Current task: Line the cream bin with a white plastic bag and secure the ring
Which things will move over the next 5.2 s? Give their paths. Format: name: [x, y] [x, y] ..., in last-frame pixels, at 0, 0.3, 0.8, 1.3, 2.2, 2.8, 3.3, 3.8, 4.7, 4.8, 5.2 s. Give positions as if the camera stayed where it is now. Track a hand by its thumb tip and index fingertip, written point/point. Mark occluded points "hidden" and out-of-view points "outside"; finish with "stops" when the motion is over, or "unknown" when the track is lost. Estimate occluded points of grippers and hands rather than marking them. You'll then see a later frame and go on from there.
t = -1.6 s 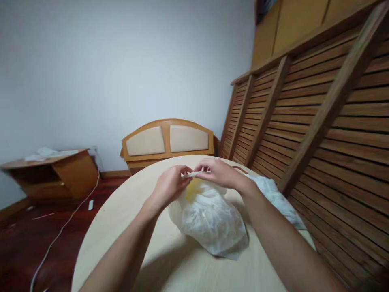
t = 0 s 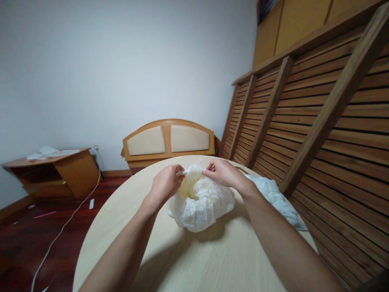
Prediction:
white plastic bag: [201, 201] [203, 200] [204, 204] [205, 206] [206, 208] [205, 202] [202, 193] [197, 188] [198, 190] [199, 191] [202, 198]
small cream bin: [193, 191] [193, 191] [193, 191] [193, 191] [195, 193] [196, 190] [194, 184] [191, 180] [192, 181] [193, 182] [195, 186]
left hand: [183, 175]/[184, 174] [181, 173]/[181, 174] [184, 174]/[184, 174] [186, 174]/[185, 176] [188, 175]/[188, 177] [186, 172]/[184, 174] [179, 166]/[177, 170] [175, 164]/[172, 169] [176, 165]/[175, 169] [178, 166]/[176, 169] [182, 176]/[181, 172]
right hand: [203, 172]/[206, 173] [211, 174]/[213, 176] [199, 175]/[199, 164] [206, 179]/[201, 168] [204, 176]/[198, 167] [207, 174]/[205, 159] [200, 173]/[210, 149] [210, 171]/[212, 162] [205, 169]/[209, 169] [205, 170]/[209, 171] [214, 168]/[213, 170]

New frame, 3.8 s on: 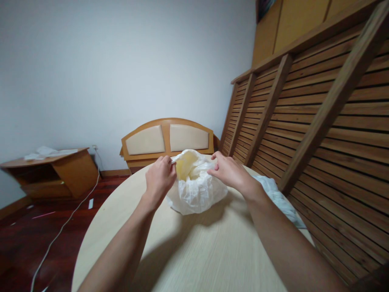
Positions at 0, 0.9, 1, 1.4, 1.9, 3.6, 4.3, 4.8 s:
white plastic bag: [196, 187] [198, 188] [199, 190] [202, 196] [204, 208] [205, 218] stops
small cream bin: [191, 178] [192, 179] [193, 180] [195, 185] [195, 195] [195, 200] stops
left hand: [174, 163]/[171, 168] [176, 164]/[174, 167] [177, 164]/[176, 168] [182, 175]/[181, 171] [188, 172]/[190, 171] [195, 175]/[196, 175] [191, 174]/[192, 173] [191, 173]/[191, 173]
right hand: [210, 170]/[211, 160] [204, 168]/[208, 167] [205, 168]/[209, 169] [214, 166]/[212, 169] [205, 172]/[199, 170] [186, 196]/[186, 191] [196, 202]/[195, 205] [193, 199]/[192, 202]

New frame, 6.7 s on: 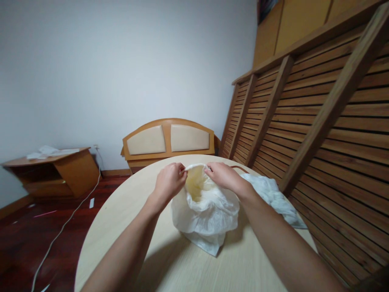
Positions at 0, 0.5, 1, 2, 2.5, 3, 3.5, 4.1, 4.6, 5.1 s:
white plastic bag: [205, 211] [208, 211] [211, 207] [200, 204] [201, 204] [202, 206] [202, 208] [203, 209] [202, 209] [200, 206]
left hand: [185, 172]/[185, 174] [187, 171]/[186, 171] [208, 188]/[206, 188] [195, 192]/[194, 184] [195, 195]/[195, 179] [193, 194]/[194, 193] [196, 197]/[199, 191] [193, 196]/[194, 194] [195, 197]/[203, 192] [192, 197]/[200, 189]
right hand: [205, 169]/[207, 174] [205, 169]/[206, 174] [208, 167]/[207, 167] [205, 199]/[211, 175] [210, 196]/[207, 180] [212, 191]/[206, 186] [211, 195]/[206, 190] [213, 191]/[207, 187] [211, 198]/[206, 191] [209, 199]/[207, 184]

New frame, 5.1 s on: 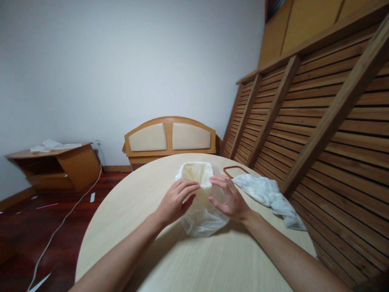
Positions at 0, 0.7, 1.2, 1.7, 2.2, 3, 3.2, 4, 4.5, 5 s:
white plastic bag: [201, 203] [203, 207] [204, 206] [210, 210] [204, 206] [202, 197] [203, 197] [199, 193] [194, 194] [194, 202]
small cream bin: [198, 190] [199, 193] [200, 192] [204, 196] [199, 193] [199, 188] [199, 188] [197, 188] [194, 188] [195, 193]
left hand: [194, 194]/[202, 187] [191, 197]/[194, 187] [192, 195]/[190, 193] [195, 199]/[193, 196] [190, 199]/[181, 166] [197, 199]/[177, 169] [195, 199]/[177, 167] [194, 195]/[199, 178] [183, 183]/[185, 177] [193, 190]/[193, 189]
right hand: [210, 197]/[209, 182] [211, 198]/[209, 194] [212, 201]/[214, 188] [213, 206]/[223, 167] [210, 209]/[211, 176] [212, 193]/[214, 173] [218, 188]/[220, 170] [208, 196]/[205, 177] [209, 194]/[205, 180] [206, 195]/[201, 182]

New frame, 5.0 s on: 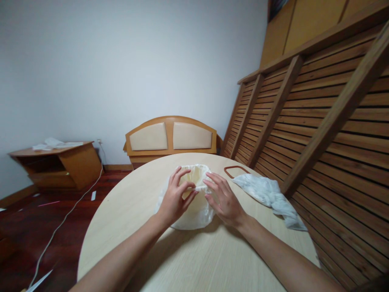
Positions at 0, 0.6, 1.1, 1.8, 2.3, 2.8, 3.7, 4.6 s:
white plastic bag: [194, 201] [196, 197] [196, 194] [200, 198] [205, 201] stops
small cream bin: [196, 192] [196, 189] [196, 188] [202, 192] [206, 194] [203, 191] stops
left hand: [194, 190]/[194, 189] [193, 191]/[178, 168] [191, 195]/[179, 168] [189, 190]/[191, 188] [193, 194]/[195, 192] [193, 191]/[195, 188] [194, 193]/[199, 189] [195, 195]/[199, 184]
right hand: [206, 195]/[202, 181] [206, 194]/[206, 174] [211, 198]/[212, 174] [214, 198]/[223, 166] [212, 203]/[225, 166] [211, 197]/[217, 169] [213, 164]/[209, 163] [208, 163]/[213, 171]

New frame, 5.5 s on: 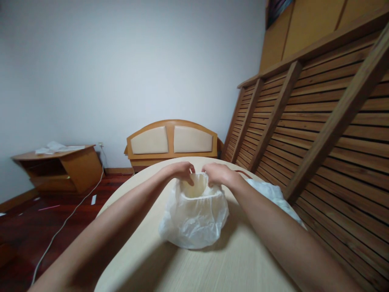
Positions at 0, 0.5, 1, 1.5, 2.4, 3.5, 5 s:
white plastic bag: [196, 213] [194, 213] [195, 223] [197, 225] [200, 225] [197, 218] [194, 215]
left hand: [191, 186]/[194, 176] [199, 180]/[199, 171] [198, 175]/[199, 168] [191, 170]/[192, 170] [187, 171]/[189, 171] [194, 174]/[192, 171] [192, 193]/[193, 191]
right hand: [211, 186]/[203, 178] [204, 182]/[201, 173] [205, 177]/[202, 174] [202, 176]/[202, 171] [210, 177]/[211, 179] [201, 173]/[202, 171] unknown

